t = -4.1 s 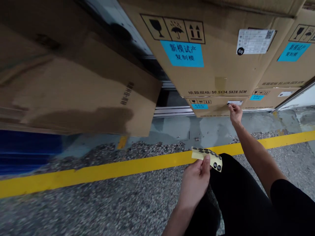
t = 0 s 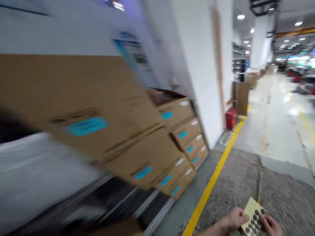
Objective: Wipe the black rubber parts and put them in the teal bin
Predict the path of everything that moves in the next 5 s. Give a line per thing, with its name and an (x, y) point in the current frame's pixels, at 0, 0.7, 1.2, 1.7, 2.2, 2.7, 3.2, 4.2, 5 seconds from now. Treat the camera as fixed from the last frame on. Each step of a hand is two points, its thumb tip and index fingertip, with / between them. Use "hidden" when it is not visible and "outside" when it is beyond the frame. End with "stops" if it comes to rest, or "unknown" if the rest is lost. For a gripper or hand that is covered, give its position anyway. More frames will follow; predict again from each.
yellow sheet of black round stickers: (253, 218) outside outside hidden hidden hidden hidden hidden hidden
left hand: (251, 219)/(246, 223) outside outside unknown
right hand: (266, 220)/(267, 230) outside outside unknown

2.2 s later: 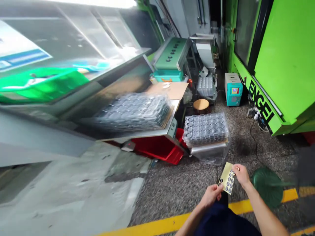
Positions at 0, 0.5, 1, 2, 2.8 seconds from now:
yellow sheet of black round stickers: (227, 178) (230, 116) (223, 91) (209, 70) (196, 68)
left hand: (223, 183)/(222, 191) (227, 113)/(227, 117) (221, 89)/(217, 94) (207, 69)/(208, 71) (193, 68)/(195, 70)
right hand: (232, 165)/(231, 168) (231, 110)/(232, 115) (224, 88)/(224, 92) (210, 69)/(211, 71) (193, 66)/(195, 69)

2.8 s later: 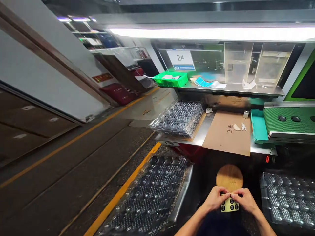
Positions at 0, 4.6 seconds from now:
left hand: (230, 195)/(230, 198) (203, 125)/(204, 125)
right hand: (231, 195)/(230, 199) (175, 78)/(174, 78)

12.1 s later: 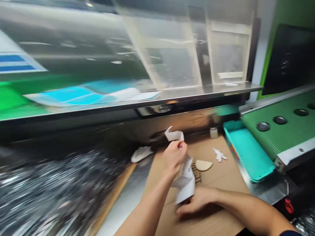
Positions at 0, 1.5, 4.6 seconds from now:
yellow sheet of black round stickers: (160, 109) (160, 109) (108, 126)
white printed label strip: (184, 169) (191, 179) (213, 197)
left hand: (186, 144)/(188, 144) (197, 210)/(198, 186) (100, 129)/(94, 129)
right hand: (176, 217)/(180, 210) (202, 171)/(198, 168) (196, 178)/(198, 167)

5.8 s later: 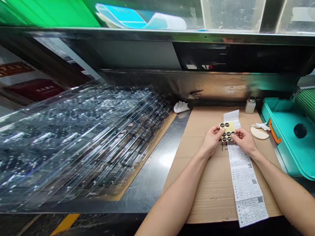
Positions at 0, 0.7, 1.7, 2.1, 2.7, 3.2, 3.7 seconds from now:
yellow sheet of black round stickers: (227, 132) (229, 136) (229, 138) (231, 134) (231, 135) (231, 137) (231, 138)
left hand: (227, 128)/(226, 127) (232, 137)/(229, 130) (227, 130)/(232, 135) (223, 131)/(219, 126) (225, 132)/(225, 129) (231, 135)/(231, 134) (233, 135)/(233, 133)
right hand: (230, 135)/(231, 135) (233, 132)/(234, 132) (234, 132)/(231, 132) (241, 128)/(238, 125) (242, 125)/(242, 124) (233, 131)/(234, 126) (232, 132)/(232, 126)

